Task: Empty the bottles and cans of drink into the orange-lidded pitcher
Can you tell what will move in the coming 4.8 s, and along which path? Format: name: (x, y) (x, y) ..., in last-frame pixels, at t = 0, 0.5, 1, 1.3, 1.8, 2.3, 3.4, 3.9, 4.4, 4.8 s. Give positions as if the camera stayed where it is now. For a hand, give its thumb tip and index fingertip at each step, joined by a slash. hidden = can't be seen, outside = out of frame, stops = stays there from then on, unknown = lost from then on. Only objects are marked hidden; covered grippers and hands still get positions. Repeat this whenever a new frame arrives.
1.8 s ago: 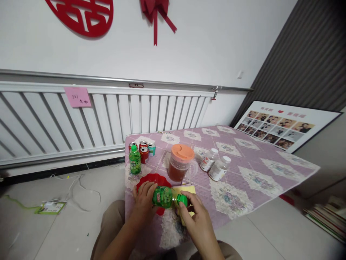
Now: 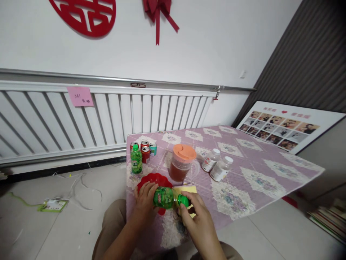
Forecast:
green plastic tea bottle: (164, 197) (149, 180) (154, 179) (156, 179) stops
green bottle cap: (183, 201) (189, 199) (170, 224) (168, 224) (169, 223) (169, 220) stops
left hand: (152, 203)/(157, 186) (153, 189)/(145, 175) (159, 186)/(153, 174) (158, 187)/(153, 173) (159, 189)/(154, 171) (158, 187)/(156, 170) stops
right hand: (183, 202)/(179, 193) (187, 202)/(188, 192) (173, 229)/(166, 213) (171, 229)/(164, 210) (172, 226)/(165, 211) (172, 225)/(166, 210) (195, 160)/(191, 164) (194, 157)/(197, 156) unknown

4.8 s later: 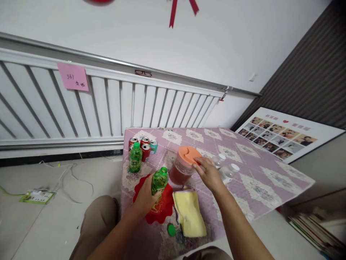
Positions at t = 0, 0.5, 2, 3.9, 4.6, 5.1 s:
clear pitcher with orange lid: (184, 166) (184, 166) (185, 166) (198, 177) (196, 187) (195, 186)
right hand: (194, 163)/(192, 160) (191, 163)/(192, 161) (194, 166)/(191, 162) (224, 163)/(229, 178) (215, 169)/(225, 184) (211, 164)/(222, 180)

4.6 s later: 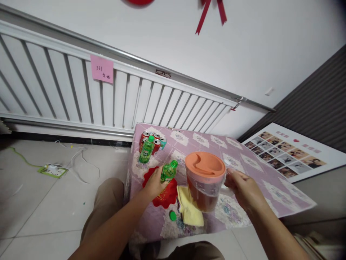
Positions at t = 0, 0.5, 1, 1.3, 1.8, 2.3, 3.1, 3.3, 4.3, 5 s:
right hand: (225, 168)/(231, 182) (222, 163)/(229, 179) (219, 161)/(227, 176) (217, 159)/(226, 174) (214, 158)/(224, 172) (213, 157)/(224, 170) (212, 155)/(224, 169) (211, 154)/(224, 168) (211, 154)/(222, 166) (212, 154)/(222, 165)

